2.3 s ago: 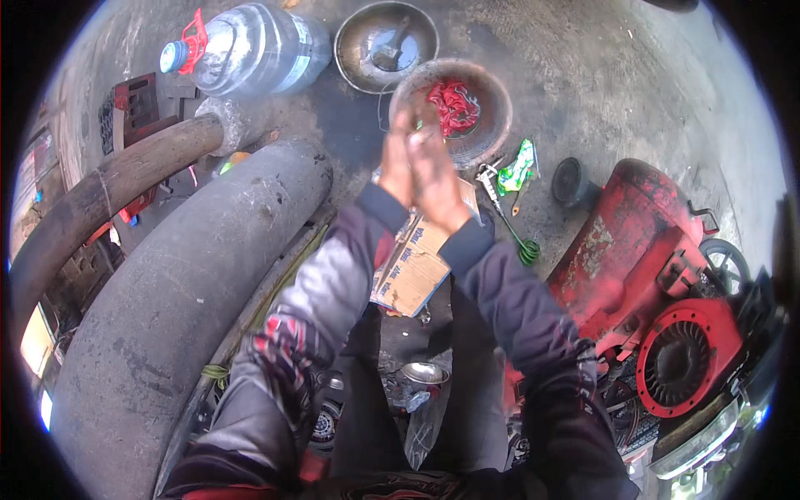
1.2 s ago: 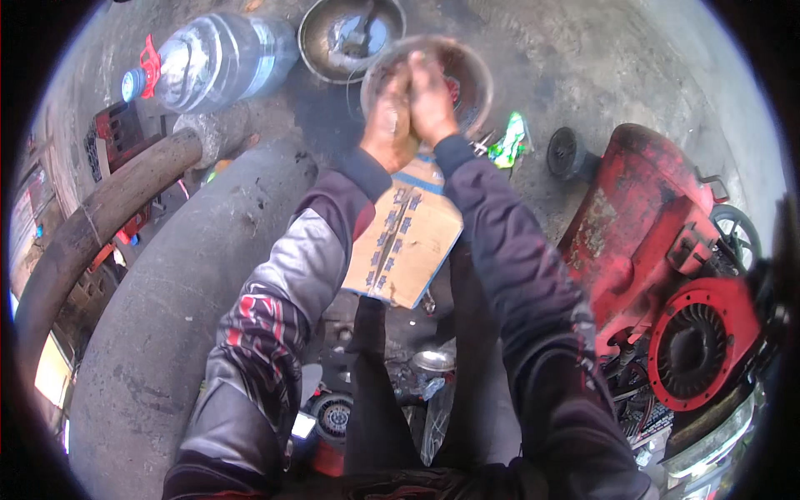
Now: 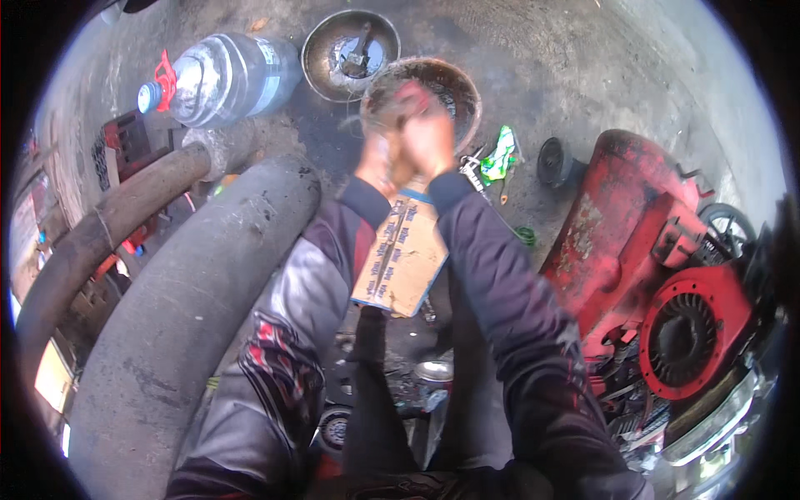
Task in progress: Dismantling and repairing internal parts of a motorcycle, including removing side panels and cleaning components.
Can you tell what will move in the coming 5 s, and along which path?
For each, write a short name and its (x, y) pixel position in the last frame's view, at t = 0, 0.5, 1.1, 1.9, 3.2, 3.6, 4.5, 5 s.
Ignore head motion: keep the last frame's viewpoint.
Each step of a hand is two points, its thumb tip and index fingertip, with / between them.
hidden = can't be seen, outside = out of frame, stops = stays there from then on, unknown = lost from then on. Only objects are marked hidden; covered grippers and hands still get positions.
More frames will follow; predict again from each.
wet red rag: (414, 99) (371, 122) (364, 103) (388, 115) (392, 105) (375, 114) (433, 89) (430, 126)
left hand: (395, 98)/(422, 92) (378, 121)/(391, 105) (389, 110)/(392, 107) (406, 125)/(412, 116) (406, 103)/(420, 102) (386, 106)/(397, 108) (410, 82)/(459, 95) (383, 125)/(420, 97)
right hand: (411, 89)/(410, 90) (385, 116)/(382, 109) (419, 122)/(380, 111) (396, 133)/(400, 125) (435, 85)/(413, 105) (393, 102)/(410, 75) (431, 94)/(432, 81) (433, 116)/(415, 106)

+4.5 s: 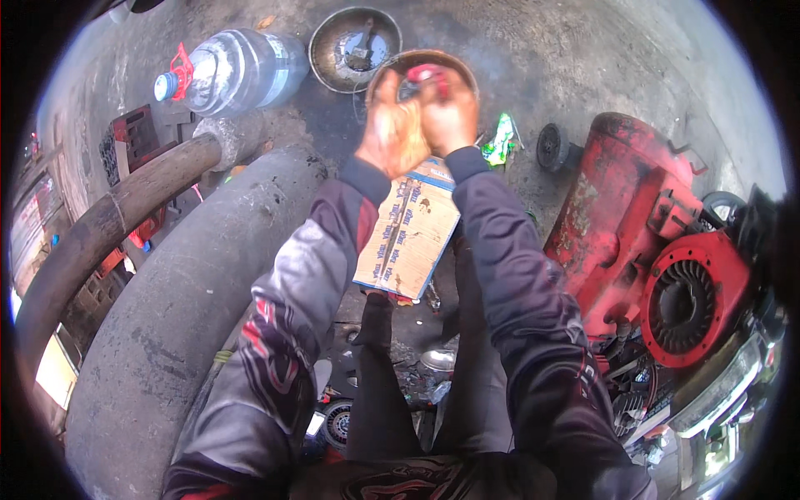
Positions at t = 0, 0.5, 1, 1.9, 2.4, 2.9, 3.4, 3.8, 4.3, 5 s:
wet red rag: (429, 79) (427, 112) (381, 151) (411, 82) (375, 91) (396, 98) (396, 98) (396, 98) (396, 98) hidden
left hand: (406, 71)/(450, 81) (383, 107)/(416, 84) (382, 124)/(376, 109) (341, 123)/(357, 118) (349, 122)/(365, 120) (299, 108)/(387, 75) (283, 416)/(276, 398) (341, 413)/(342, 408) (377, 426)/(375, 420) (338, 433)/(342, 423)
right hand: (425, 81)/(427, 70) (429, 102)/(412, 93) (366, 138)/(364, 129) (414, 102)/(419, 101) (375, 101)/(377, 115) (336, 233)/(302, 112) (523, 153)/(499, 44) (441, 339)/(465, 309) (203, 394)/(200, 378) (143, 289)/(147, 284)

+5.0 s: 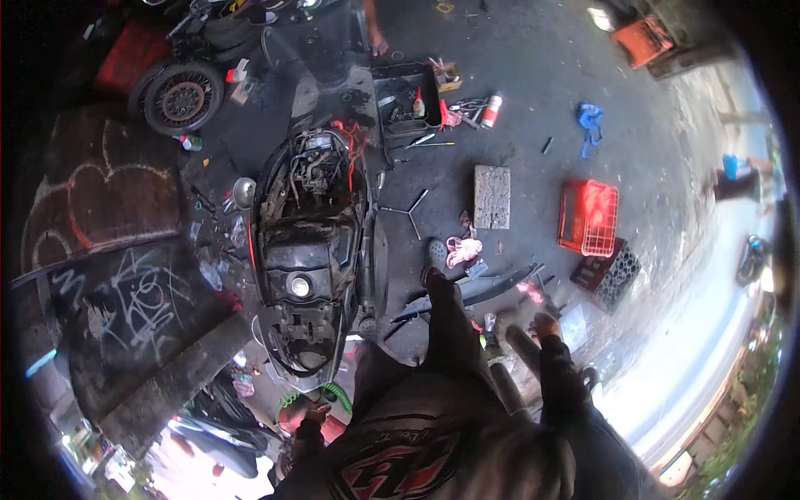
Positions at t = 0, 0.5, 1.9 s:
left hand: (326, 404)/(330, 402) (384, 372)/(381, 367) (362, 311)/(357, 321)
right hand: (535, 318)/(532, 316) (546, 277)/(549, 279) (476, 115)/(473, 113)

